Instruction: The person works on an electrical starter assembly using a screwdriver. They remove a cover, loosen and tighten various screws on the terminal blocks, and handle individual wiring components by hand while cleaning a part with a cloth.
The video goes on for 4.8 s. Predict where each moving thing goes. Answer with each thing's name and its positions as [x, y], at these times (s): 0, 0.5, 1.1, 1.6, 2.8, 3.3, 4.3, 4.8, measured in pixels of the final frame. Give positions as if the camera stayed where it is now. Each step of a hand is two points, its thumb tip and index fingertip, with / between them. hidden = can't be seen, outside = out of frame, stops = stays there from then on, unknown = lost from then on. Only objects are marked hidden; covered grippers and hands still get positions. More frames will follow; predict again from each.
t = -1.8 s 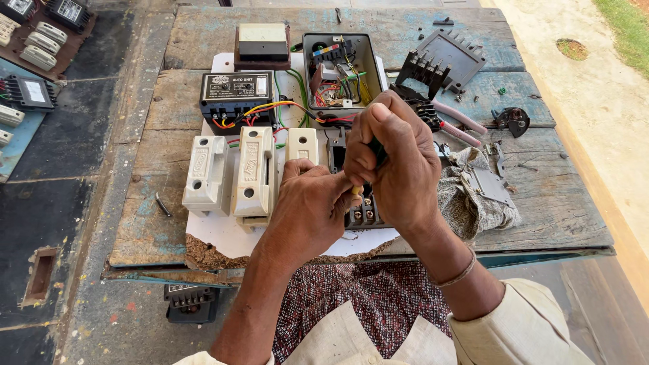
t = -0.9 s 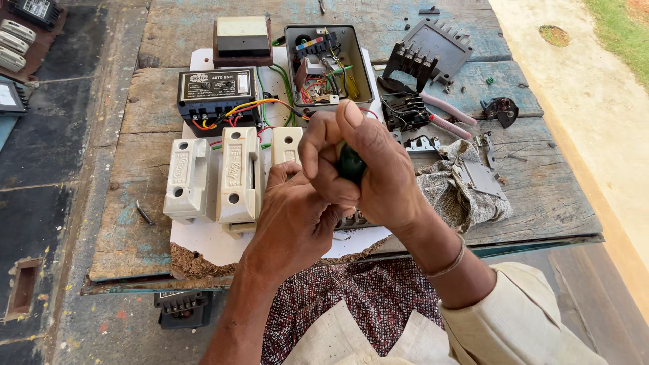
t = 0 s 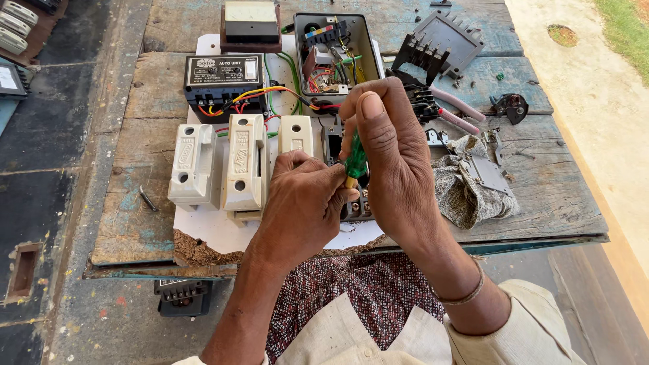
green screwdriver handle: [357, 157] [366, 164] [362, 165] [366, 162] [379, 157] [364, 156] [369, 148] [359, 163]
left hand: [359, 189]/[350, 185] [354, 191]/[354, 189] [355, 194]/[354, 187] [351, 192]/[350, 193] [349, 200]/[344, 203] [356, 194]/[355, 182] [359, 196]/[353, 188] [357, 198]/[345, 196]
right hand: [374, 102]/[346, 113] [382, 115]/[362, 135] [374, 115]/[354, 141] [377, 112]/[362, 134] [380, 109]/[379, 171] [383, 104]/[357, 136] [384, 89]/[359, 147] [376, 86]/[351, 153]

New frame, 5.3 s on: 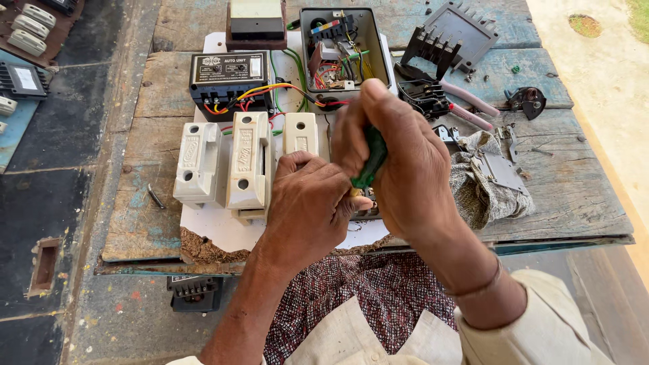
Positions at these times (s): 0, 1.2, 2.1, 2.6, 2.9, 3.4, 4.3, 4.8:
green screwdriver handle: [373, 152] [361, 161] [392, 145] [393, 135] [377, 151] [377, 143] [385, 139] [375, 147]
right hand: [383, 92]/[358, 158] [377, 115]/[356, 139] [408, 93]/[389, 163] [411, 73]/[382, 158] [404, 76]/[370, 149] [392, 80]/[365, 149] [417, 70]/[360, 134] [411, 89]/[357, 133]

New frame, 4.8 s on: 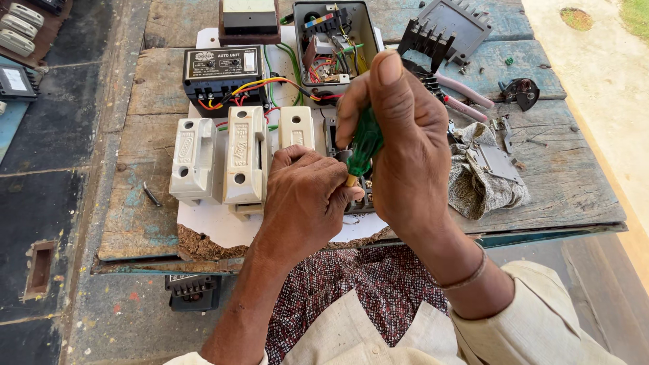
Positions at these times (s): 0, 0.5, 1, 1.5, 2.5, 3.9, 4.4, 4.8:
green screwdriver handle: [366, 140] [362, 153] [379, 138] [385, 135] [502, 60] outside outside outside
yellow-sleeved screwdriver shaft: [351, 181] [352, 179] [352, 182] [355, 182] [397, 133] [344, 43] [340, 54] [336, 62]
left hand: [365, 187]/[347, 184] [359, 186]/[345, 181] [353, 190]/[347, 184] [355, 189]/[353, 179] [323, 156]/[343, 134] [325, 75]/[337, 82] [311, 103]/[327, 90] [312, 116]/[328, 94]
right hand: [400, 80]/[348, 127] [368, 80]/[348, 130] [401, 66]/[350, 129] [433, 52]/[356, 106] outside/[500, 54] outside outside outside

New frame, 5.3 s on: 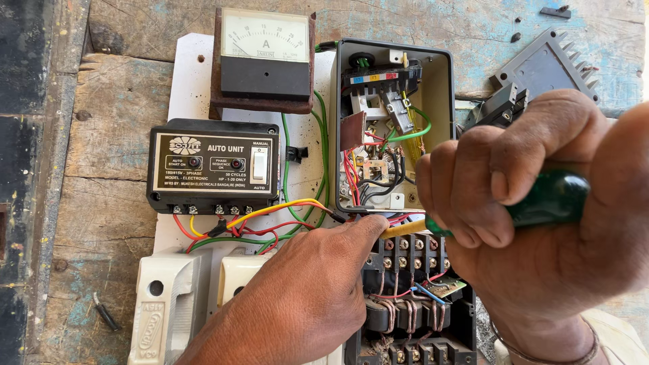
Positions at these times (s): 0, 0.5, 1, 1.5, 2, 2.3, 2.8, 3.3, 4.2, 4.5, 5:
green screwdriver handle: [537, 200] [527, 209] [532, 227] [509, 272] [487, 264] [461, 273] [468, 253] [465, 248] [532, 265] [517, 260] [501, 250]
yellow-sleeved screwdriver shaft: [404, 229] [403, 233] [407, 241] [399, 254] [394, 252] [392, 254] [388, 255] [388, 253] [406, 262] [403, 255] [396, 255]
left hand: [347, 280]/[375, 225] [350, 279]/[375, 227] [347, 278]/[374, 233] [345, 281]/[381, 235] [342, 280]/[376, 238] [343, 280]/[376, 236] [344, 276]/[378, 239] [349, 286]/[377, 236] [348, 280]/[363, 224] stops
right hand: outside/[513, 196] [644, 167]/[512, 219] [642, 190]/[512, 216] [593, 251]/[489, 263] [440, 284]/[446, 239] [418, 295]/[440, 234] [425, 270]/[450, 206] [424, 265]/[447, 199] [466, 267]/[513, 215] [454, 263]/[485, 223] [430, 252]/[472, 210]

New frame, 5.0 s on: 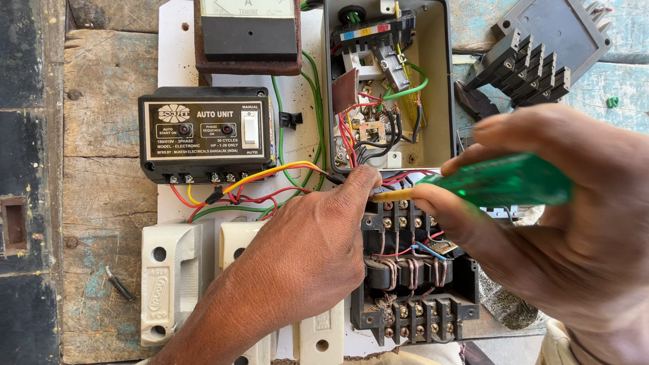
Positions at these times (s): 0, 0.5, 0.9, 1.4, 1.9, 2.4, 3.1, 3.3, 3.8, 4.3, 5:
green screwdriver handle: [502, 181] [495, 157] [477, 156] [440, 188] [454, 201] [436, 273] [491, 277] [458, 254] [492, 291] outside outside
yellow-sleeved screwdriver shaft: [392, 196] [392, 191] [386, 191] [388, 202] [390, 215] [392, 230] [391, 233] [390, 234] [435, 252] [500, 279] [576, 221]
left hand: [350, 228]/[365, 173] [349, 231]/[371, 180] [349, 230]/[372, 181] [386, 214]/[390, 200] [384, 213]/[370, 218] [366, 225]/[371, 210] [369, 227]/[363, 223] [353, 228]/[360, 219] [355, 228]/[369, 213] [391, 245]/[387, 219] [428, 209]/[473, 190]
right hand: [428, 191]/[471, 141] [414, 186]/[510, 108] [405, 186]/[489, 96] [437, 197]/[431, 154] [510, 154]/[439, 219] [559, 194]/[432, 248] [595, 219]/[446, 273] [517, 176]/[439, 240] [568, 219]/[451, 270] outside outside

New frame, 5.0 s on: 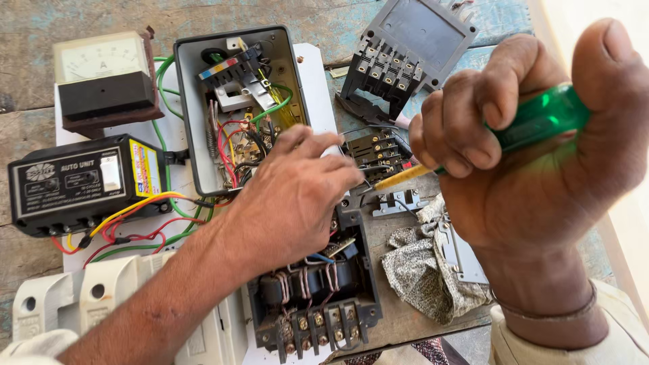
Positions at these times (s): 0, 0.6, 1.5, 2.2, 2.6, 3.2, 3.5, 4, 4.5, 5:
green screwdriver handle: [535, 120] [475, 120] [401, 176] [550, 129] [519, 148] [416, 225] [443, 241] outside [387, 342] outside
yellow-sleeved screwdriver shaft: [398, 178] [372, 168] hidden [434, 157] [409, 174] [351, 246] [407, 272] [341, 292] [181, 364] [245, 362]
left hand: [318, 202]/[353, 177] [325, 229]/[352, 191] [326, 227]/[349, 204] [319, 228]/[355, 176] [376, 201]/[374, 161] [341, 271]/[334, 265] [405, 286]/[388, 278] [349, 323]/[352, 349] [82, 351]/outside [160, 346]/outside
right hand: [633, 55]/[518, 150] [528, 59]/[457, 144] [416, 133]/[394, 205] outside/[575, 127] [610, 97]/[527, 153] [536, 194]/[475, 177] [509, 139]/[484, 200] outside [420, 345]/[404, 325] [387, 351]/[359, 346]

